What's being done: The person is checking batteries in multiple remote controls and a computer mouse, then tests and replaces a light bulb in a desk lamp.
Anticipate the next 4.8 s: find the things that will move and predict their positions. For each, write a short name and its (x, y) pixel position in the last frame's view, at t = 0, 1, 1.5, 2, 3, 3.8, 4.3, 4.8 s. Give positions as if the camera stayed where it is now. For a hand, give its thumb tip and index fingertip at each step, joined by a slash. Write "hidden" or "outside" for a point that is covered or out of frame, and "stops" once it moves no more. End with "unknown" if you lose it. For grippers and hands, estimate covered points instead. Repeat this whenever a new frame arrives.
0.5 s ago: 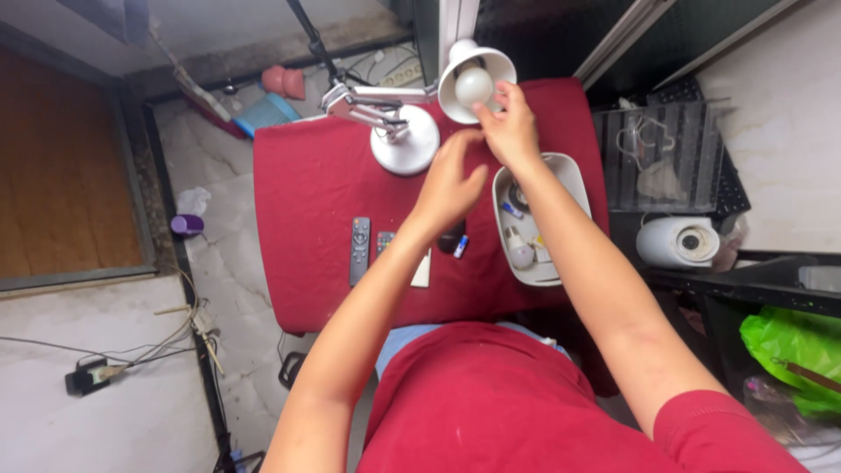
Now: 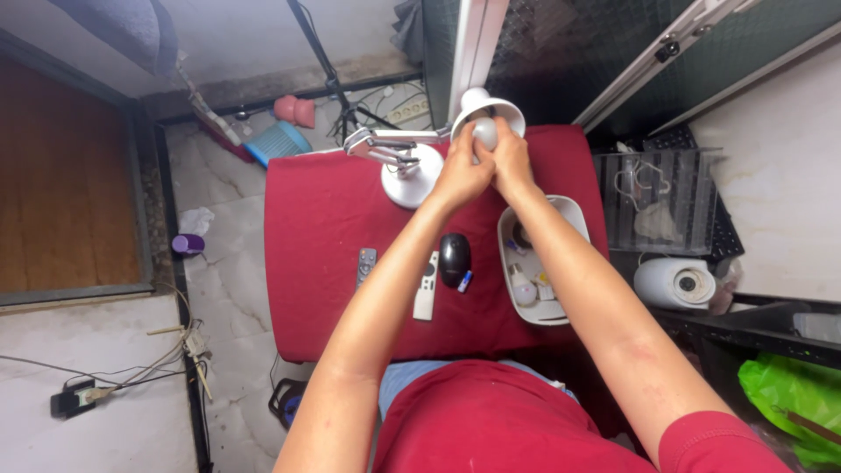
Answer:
off-white light bulb: (484, 133) (489, 137) (488, 144) (487, 146) (486, 145) (480, 153) (486, 155) (434, 238)
blue and white battery: (465, 281) (465, 281) (465, 281) (485, 273) (526, 257) (515, 255) stops
left hand: (489, 159)/(471, 121) (492, 150)/(473, 127) (486, 167)/(472, 151) (475, 296)/(475, 291) (527, 263)/(517, 241) (478, 188)/(462, 145) (496, 179)/(465, 147) (441, 253)/(421, 225)
right hand: (477, 137)/(490, 120) (498, 145)/(502, 126) (492, 153)/(504, 125) (484, 151)/(497, 126) (483, 150)/(490, 132) (490, 167)/(476, 137) (487, 159)/(479, 134) (523, 246)/(523, 230)

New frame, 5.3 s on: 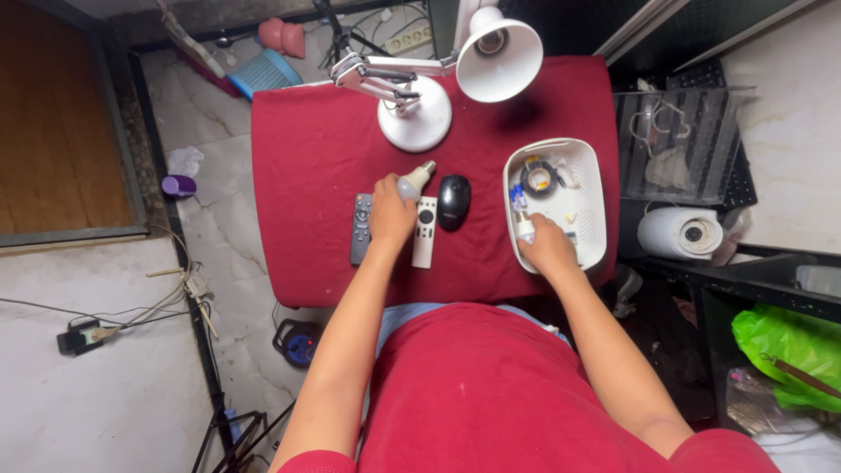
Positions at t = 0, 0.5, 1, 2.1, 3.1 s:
bright white light bulb: (526, 230) (523, 174) (491, 70) (498, 45) (496, 51)
left hand: (409, 200)/(397, 176) (466, 183)/(460, 156) (487, 103)/(478, 63) (493, 87)/(489, 38) (492, 73)/(497, 32)
right hand: (519, 241)/(532, 218) (530, 179)/(538, 155) (490, 83)/(500, 47) (495, 56)/(508, 31) (497, 69)/(504, 55)

